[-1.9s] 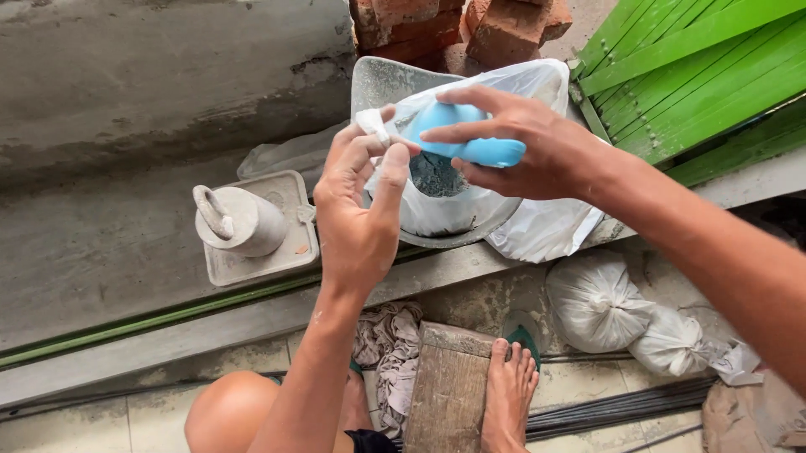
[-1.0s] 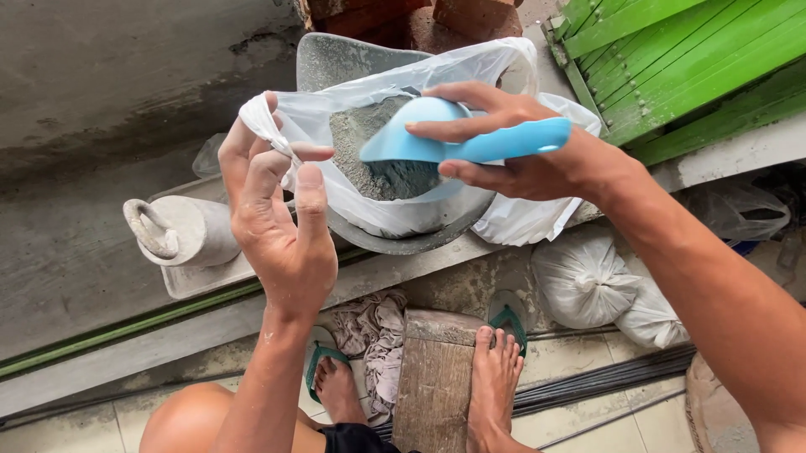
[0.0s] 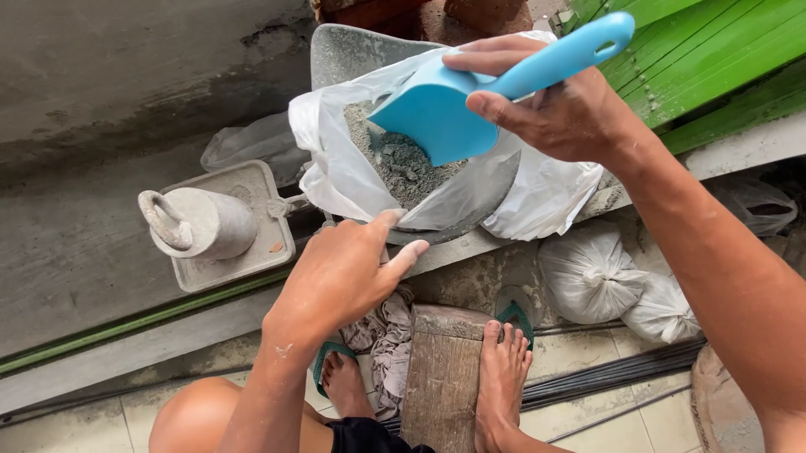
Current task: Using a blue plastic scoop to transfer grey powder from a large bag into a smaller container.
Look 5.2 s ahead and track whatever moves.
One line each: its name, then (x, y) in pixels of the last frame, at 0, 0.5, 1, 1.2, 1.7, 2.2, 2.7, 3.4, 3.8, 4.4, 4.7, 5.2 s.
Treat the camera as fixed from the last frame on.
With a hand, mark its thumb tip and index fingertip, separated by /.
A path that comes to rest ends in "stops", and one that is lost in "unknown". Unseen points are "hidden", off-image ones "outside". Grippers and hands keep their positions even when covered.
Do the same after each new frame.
blue plastic scoop: (469, 103) (474, 101) (476, 102) (482, 101) (497, 87) (483, 106) (481, 91) (462, 127) (474, 110) (469, 119) (447, 150) (476, 120)
translucent plastic bag of grey powder: (401, 157) (415, 154) (418, 155) (419, 154) (415, 148) (415, 148) (415, 148) (415, 148) (415, 148) (411, 158) stops
left hand: (420, 249)/(394, 217) (435, 217)/(400, 159) (440, 203)/(403, 174) (443, 204)/(404, 177) (406, 165)/(415, 163) (392, 146)/(391, 157) (399, 194)/(383, 169) (416, 187)/(420, 194) (397, 161)/(428, 188) (325, 155)/(299, 134) (345, 165)/(334, 197) (256, 132)/(278, 168)
right hand: (476, 100)/(453, 60) (480, 100)/(460, 58) (485, 104)/(463, 60) (487, 103)/(467, 58) (501, 89)/(484, 38) (488, 113)/(468, 66) (487, 103)/(469, 56) (457, 151)/(436, 112) (466, 127)/(450, 76) (468, 143)/(446, 98) (453, 172)/(423, 137) (475, 147)/(449, 106)

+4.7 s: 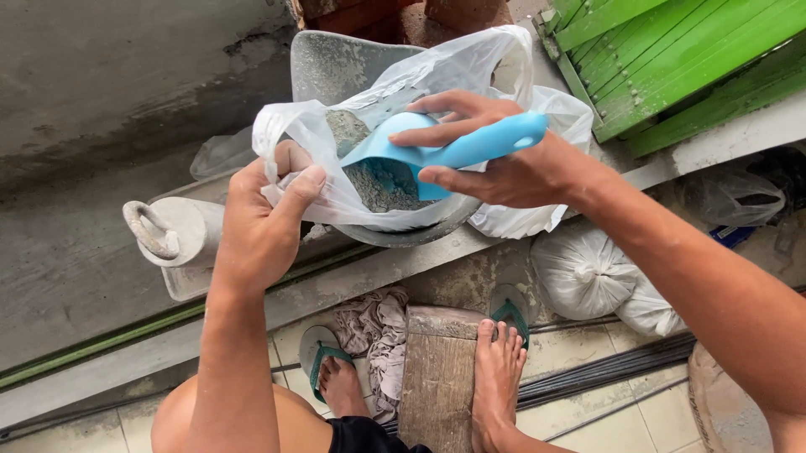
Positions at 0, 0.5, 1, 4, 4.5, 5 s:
blue plastic scoop: (422, 151) (447, 120) (643, 66) (513, 197) (544, 185) (601, 183)
white plastic bag of grey powder: (535, 189) (535, 189) (535, 189) (518, 198) (517, 189) (532, 187)
left hand: (319, 170)/(311, 202) (225, 141)/(251, 175) (478, 262)/(451, 293) (530, 237)/(519, 188) (504, 231)/(478, 184) (519, 241)/(496, 188)
right hand: (428, 173)/(397, 140) (448, 148)/(419, 108) (781, 67)/(714, 17) (531, 204)/(541, 199) (563, 180)/(562, 212) (643, 193)/(631, 177)

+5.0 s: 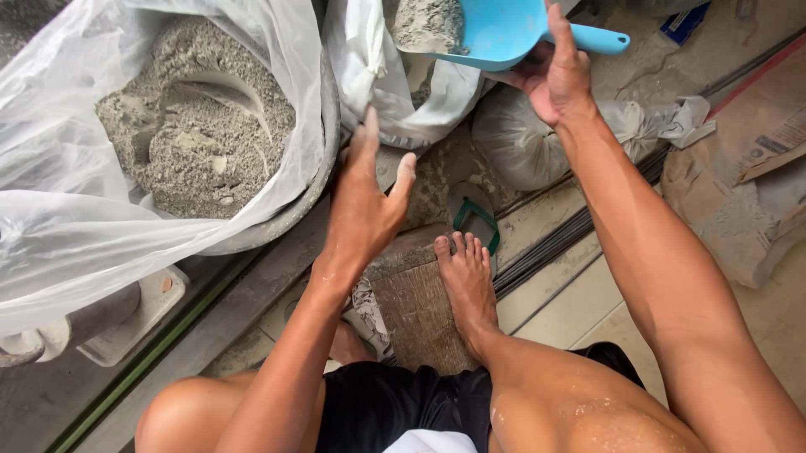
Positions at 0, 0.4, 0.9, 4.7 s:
blue plastic scoop: (504, 31) outside outside (280, 112)
left hand: (416, 158)/(368, 102) (419, 155)/(403, 100) (12, 214)/(44, 100) outside/(10, 230)
right hand: (552, 25)/(538, 5) outside outside (438, 244)/(456, 230)

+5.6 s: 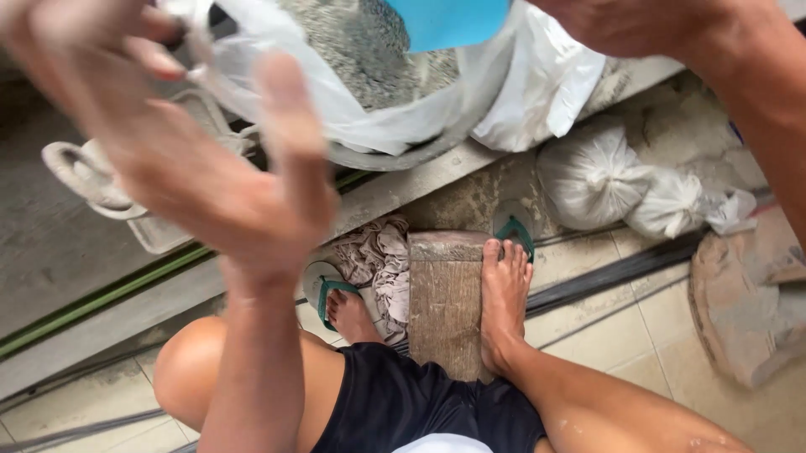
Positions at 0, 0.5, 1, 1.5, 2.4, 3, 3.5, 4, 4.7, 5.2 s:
blue plastic scoop: (451, 20) outside (713, 15) (652, 47) (552, 24) (551, 44) (632, 53) outside outside outside
white plastic bag of grey powder: (539, 82) (539, 82) (539, 82) (566, 21) outside outside (589, 15) (545, 91) stops
left hand: (266, 41)/(181, 48) (566, 139)/(569, 108) (577, 142)/(562, 45) (556, 101)/(506, 54) (603, 90)/(538, 26) (609, 93)/(545, 30) (621, 98)/(562, 37) (699, 65)/outside (413, 138)/(370, 92) (287, 39)/outside
right hand: (622, 28)/outside outside outside/(780, 2) (687, 43)/(702, 8) (548, 18)/outside (562, 33)/(569, 25) (696, 60)/(683, 41) outside outside outside

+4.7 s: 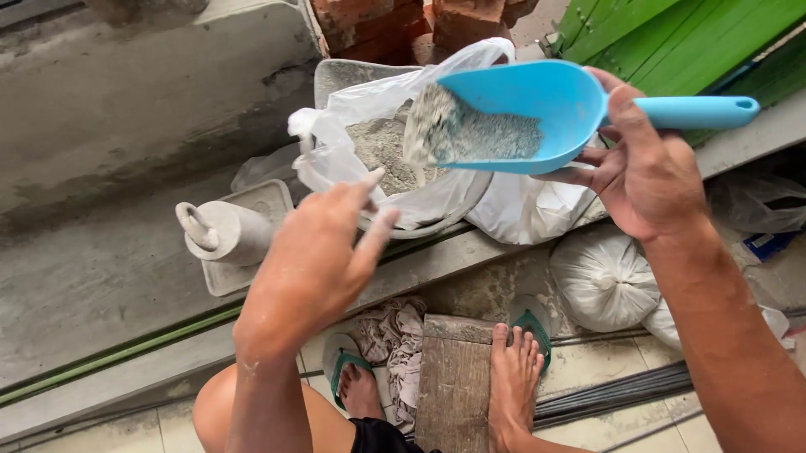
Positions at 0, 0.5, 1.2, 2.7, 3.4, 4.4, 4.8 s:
blue plastic scoop: (554, 116) (479, 97) (427, 131) (435, 127) (452, 114) (628, 163) (569, 172)
white plastic bag of grey powder: (529, 204) (529, 204) (529, 204) (529, 204) (529, 204) (551, 164) (554, 154)
left hand: (401, 214)/(383, 189) (338, 157)/(270, 121) (294, 138)/(306, 124) (308, 148)/(304, 117) (299, 124)/(301, 118) (567, 208)/(537, 156) (544, 203)/(540, 211)
right hand: (617, 96)/(580, 75) (473, 70)/(471, 50) (441, 161)/(401, 137) (436, 145)/(400, 103) (456, 135)/(428, 92) (662, 161)/(673, 150) (565, 170)/(583, 153)

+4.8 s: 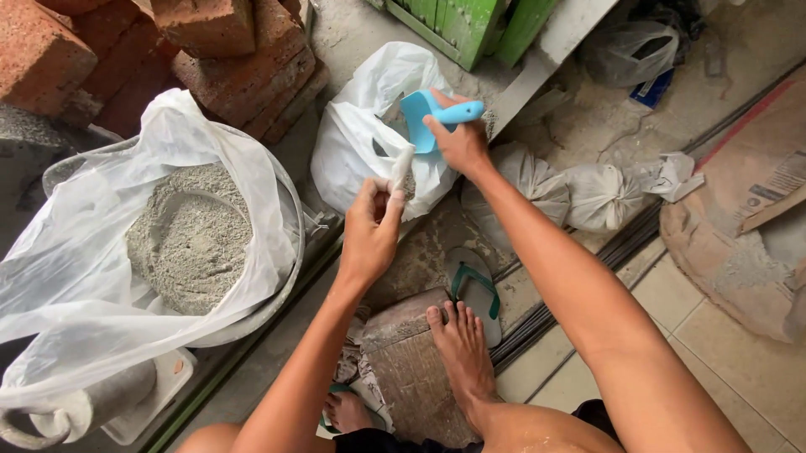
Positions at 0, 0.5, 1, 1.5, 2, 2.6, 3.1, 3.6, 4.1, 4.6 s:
blue plastic scoop: (431, 118) (442, 76) (438, 92) (415, 103) (400, 125) (420, 123) (461, 96) (475, 22) (291, 99) (218, 177)
white plastic bag of grey powder: (384, 132) (387, 126) (386, 125) (379, 121) (378, 120) (378, 123) (380, 140) (391, 168) stops
left hand: (398, 191)/(400, 199) (362, 220)/(364, 230) (354, 206)/(373, 217) (355, 198)/(357, 175) (363, 191)/(371, 175) (354, 189)/(374, 193) (354, 200)/(364, 199) (328, 202)/(357, 175) outside/(123, 195) outside
right hand: (426, 119)/(435, 91) (433, 82)/(440, 50) (441, 82)/(449, 63) (416, 92)/(425, 70) (397, 117)/(403, 103) (449, 107)/(445, 96) (505, 77)/(485, 73) outside (342, 37)/(318, 45) (190, 143)/(196, 110)

